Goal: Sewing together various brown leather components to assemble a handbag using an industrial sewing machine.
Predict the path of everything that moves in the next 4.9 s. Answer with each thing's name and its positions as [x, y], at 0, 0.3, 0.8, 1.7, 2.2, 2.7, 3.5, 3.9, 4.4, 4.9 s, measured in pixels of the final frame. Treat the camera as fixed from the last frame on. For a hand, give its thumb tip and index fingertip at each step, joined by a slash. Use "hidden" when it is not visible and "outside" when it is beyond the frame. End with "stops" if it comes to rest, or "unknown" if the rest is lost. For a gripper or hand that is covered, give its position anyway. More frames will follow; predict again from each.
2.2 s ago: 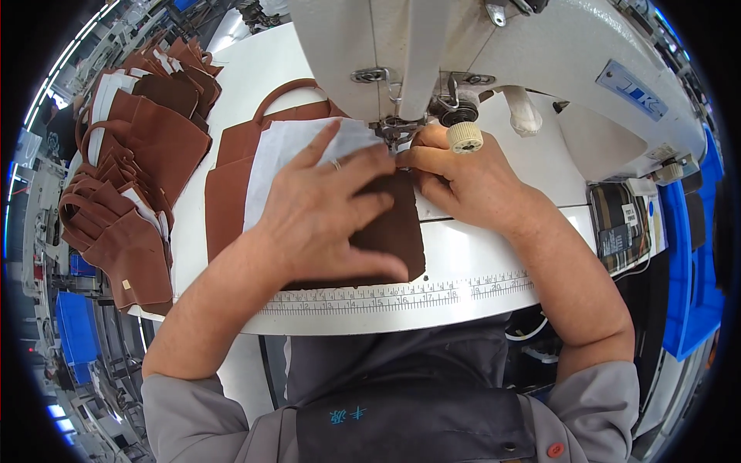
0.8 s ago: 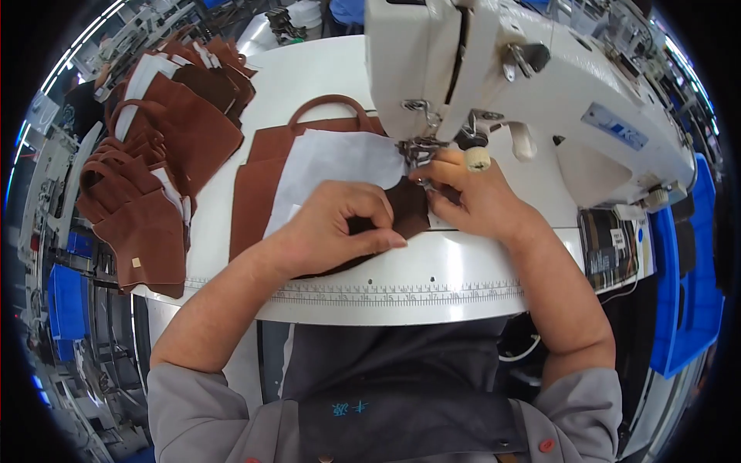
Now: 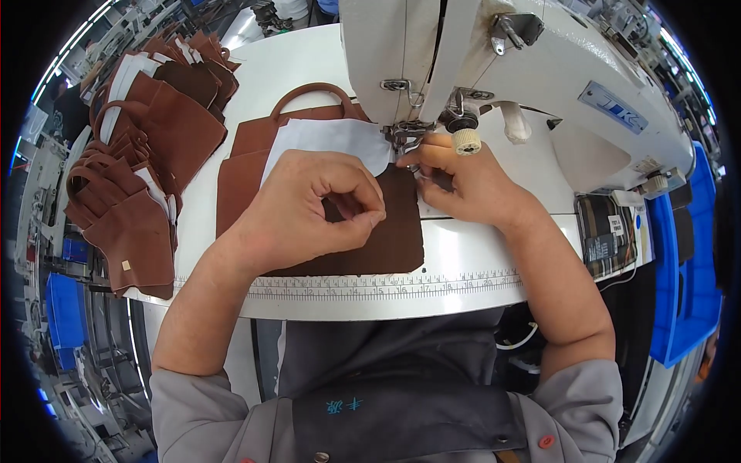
brown leather handbag panel with white lining and handle: [324, 183] [320, 185] [319, 185] [327, 191] [322, 190] [318, 188] [322, 174] [324, 170] [317, 150] [345, 103]
left hand: [370, 228]/[369, 224] [385, 259]/[381, 221] [360, 264]/[371, 245] [336, 160]/[336, 151] [330, 117]/[327, 116] [388, 218]/[384, 179] [380, 194]/[388, 159] [378, 190]/[388, 156] [363, 177]/[376, 146] [394, 171]/[377, 126]
right hand: [426, 182]/[410, 166] [425, 188]/[408, 165] [423, 189]/[409, 164] [428, 187]/[413, 164] [419, 178]/[410, 161] [425, 184]/[410, 171] [424, 173]/[421, 164] [426, 171]/[418, 159] [425, 168]/[408, 154] [430, 175]/[416, 163]

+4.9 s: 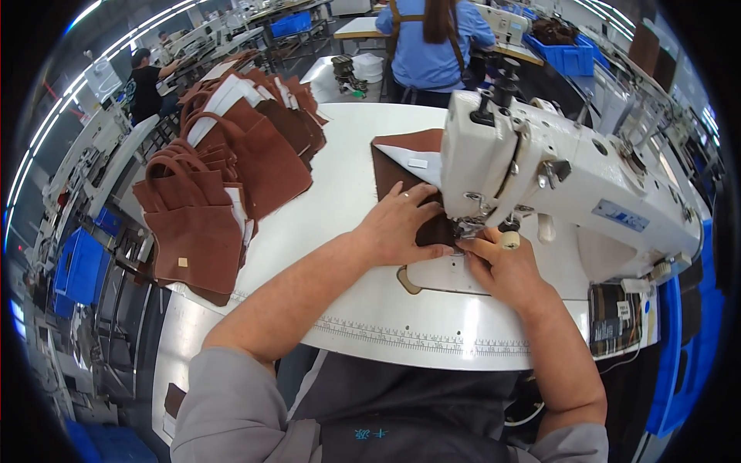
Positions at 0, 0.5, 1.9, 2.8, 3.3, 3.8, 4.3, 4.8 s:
brown leather handbag panel with white lining and handle: [419, 185] [423, 182] [428, 174] [434, 166] [427, 153] [379, 121] [340, 341] [345, 348]
left hand: [448, 249]/[441, 209] [444, 247]/[442, 248] [451, 249]/[447, 242] [456, 201]/[453, 202] [426, 167]/[426, 174] [342, 140]/[338, 153] [315, 339]/[320, 311] [363, 291]/[344, 257]
right hand: [475, 257]/[466, 245] [480, 250]/[470, 242] [520, 220]/[506, 230] [516, 216]/[502, 242] [510, 216]/[498, 242] [500, 216]/[492, 243] [480, 237]/[482, 253] [395, 335]/[408, 316]

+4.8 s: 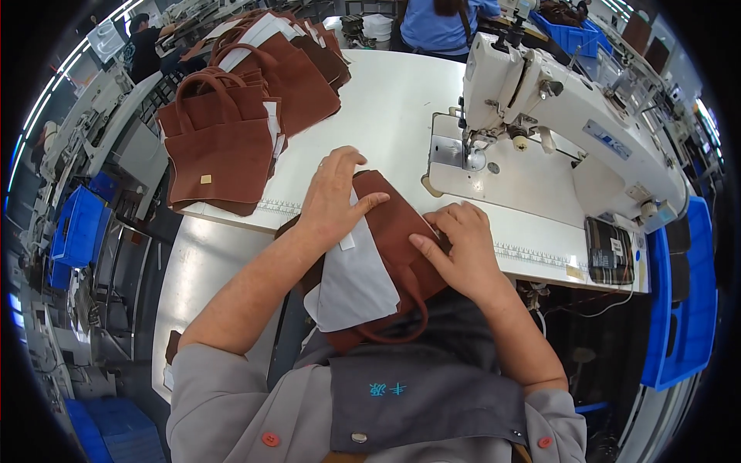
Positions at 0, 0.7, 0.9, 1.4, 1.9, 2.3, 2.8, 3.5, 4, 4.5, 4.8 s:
brown leather handbag panel with white lining and handle: [368, 257] [402, 249] [406, 273] [424, 285] [433, 277] [434, 270] [430, 276] [425, 287] stops
left hand: [387, 201]/[369, 172] [431, 318]/[431, 301] [458, 255]/[456, 224] [469, 234]/[461, 226] [452, 224]/[449, 216] [441, 224]/[438, 210] [433, 236]/[429, 218] [417, 248]/[401, 238] [410, 254]/[393, 245] stops
right hand: [418, 241]/[429, 224] [452, 223]/[458, 210] [448, 237]/[456, 220] [469, 246]/[481, 221] [474, 243]/[481, 239] [460, 231]/[471, 220] [455, 235]/[460, 228] [450, 251]/[453, 253] stops

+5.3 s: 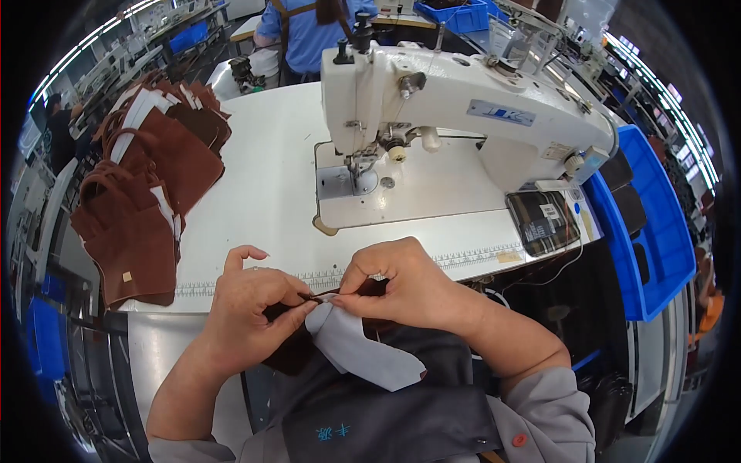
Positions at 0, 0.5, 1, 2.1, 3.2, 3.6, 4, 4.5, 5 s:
brown leather handbag panel with white lining and handle: [342, 338] [340, 338] [379, 312] [381, 271] [386, 262] [384, 261] [375, 262] stops
left hand: [307, 310]/[291, 314] [307, 307]/[295, 306] [350, 267]/[345, 262] [366, 254]/[371, 218] [379, 235]/[379, 196] [381, 237]/[373, 198] [369, 233]/[363, 193] unknown
right hand: [340, 301]/[353, 296] [337, 300]/[336, 289] [383, 265]/[386, 258] [388, 211]/[390, 206] [392, 186]/[397, 185] [390, 190]/[397, 185] [381, 190]/[388, 179] [380, 190]/[389, 179] [379, 189]/[394, 180]

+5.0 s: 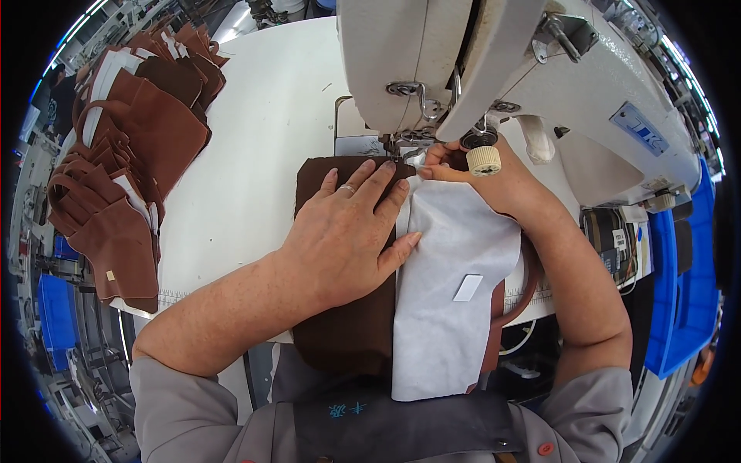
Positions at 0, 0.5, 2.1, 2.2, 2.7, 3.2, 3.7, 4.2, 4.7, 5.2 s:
left hand: [406, 237]/[400, 184] [397, 236]/[401, 185] [392, 228]/[388, 180] [392, 229]/[388, 181] [389, 230]/[388, 182] [391, 230]/[395, 178] [403, 231]/[402, 181] unknown
right hand: [424, 173]/[444, 158] [423, 173]/[433, 163] [419, 160]/[439, 166] [418, 161]/[439, 168] [417, 161]/[439, 172] [420, 161]/[443, 174] [439, 162]/[455, 162] [432, 164]/[455, 161] [436, 160]/[454, 154] [435, 158]/[453, 154]

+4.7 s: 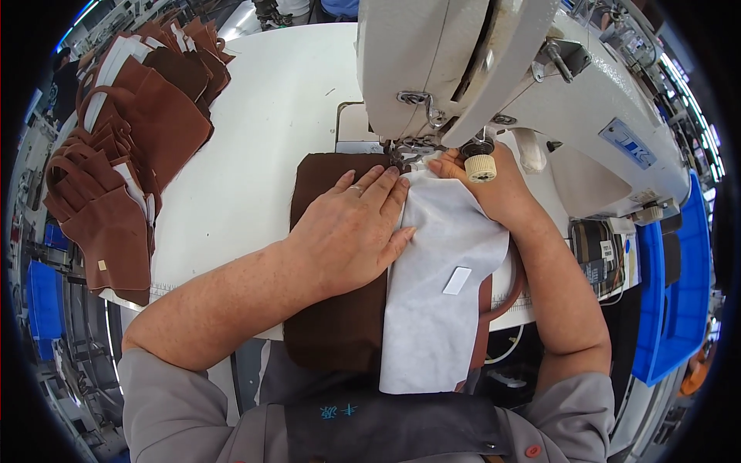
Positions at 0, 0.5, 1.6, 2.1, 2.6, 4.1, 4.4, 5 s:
brown leather handbag panel with white lining and handle: [396, 272] [395, 269] [391, 267] [379, 273] [297, 186] [301, 200] [299, 194] [300, 187]
left hand: [404, 231]/[398, 180] [403, 228]/[401, 179] [385, 224]/[386, 177] [383, 218]/[388, 173] [397, 236]/[380, 173] [375, 216]/[379, 179] [378, 207]/[378, 170] [362, 196]/[377, 159]
right hand: [431, 168]/[449, 164] [430, 166]/[447, 163] [451, 192]/[453, 174] [418, 205]/[422, 178] [392, 270]/[399, 220] [418, 199]/[408, 177] [420, 198]/[409, 173] [421, 206]/[410, 191]

